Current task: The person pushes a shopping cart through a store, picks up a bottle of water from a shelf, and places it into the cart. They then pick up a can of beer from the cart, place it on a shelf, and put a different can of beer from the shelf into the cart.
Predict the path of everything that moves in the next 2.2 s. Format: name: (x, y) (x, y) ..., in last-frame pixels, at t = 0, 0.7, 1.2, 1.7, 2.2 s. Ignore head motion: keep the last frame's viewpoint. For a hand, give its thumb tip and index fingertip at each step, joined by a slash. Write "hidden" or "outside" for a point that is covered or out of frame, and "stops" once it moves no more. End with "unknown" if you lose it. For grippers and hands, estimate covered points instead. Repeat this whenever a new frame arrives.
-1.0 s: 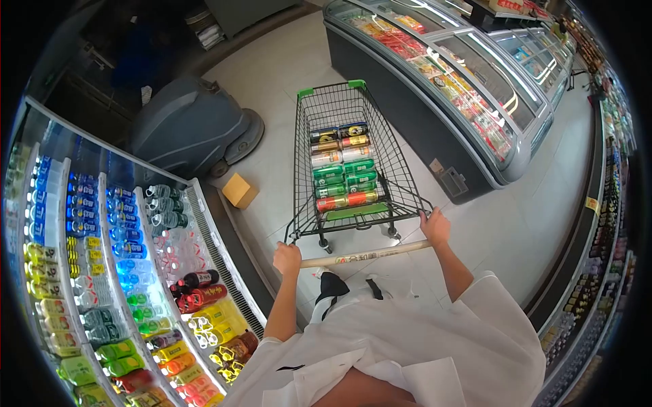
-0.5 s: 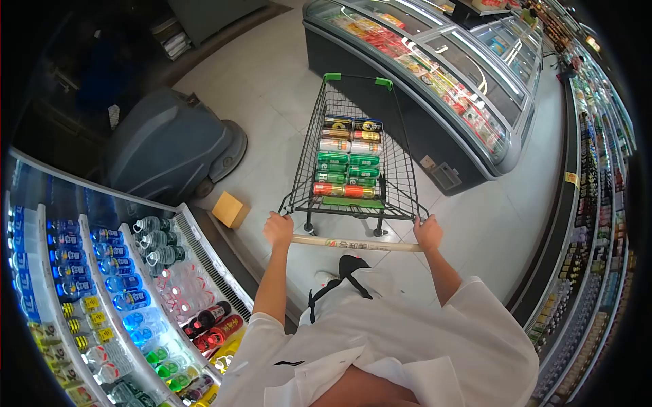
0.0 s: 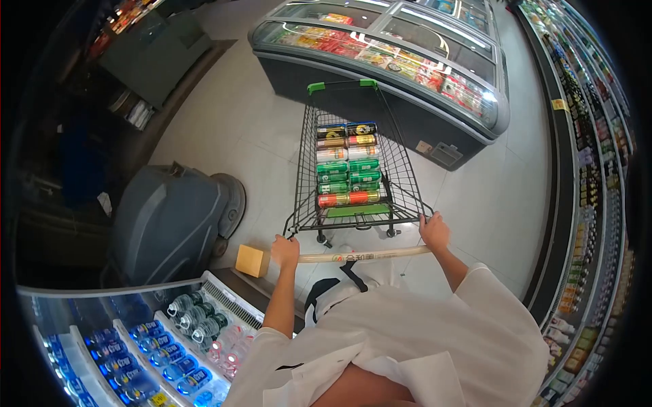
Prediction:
black wire shopping cart with green trim: (348, 171) (319, 172) (299, 163) (299, 148) (320, 143)
left hand: (291, 238)/(281, 241) (261, 209)/(253, 208) (239, 187)/(234, 185) (239, 153)/(235, 151) (259, 124)/(256, 121)
right hand: (421, 215)/(433, 218) (383, 231)/(396, 241) (342, 244)/(354, 259) (306, 231)/(311, 249) (295, 218)/(291, 234)

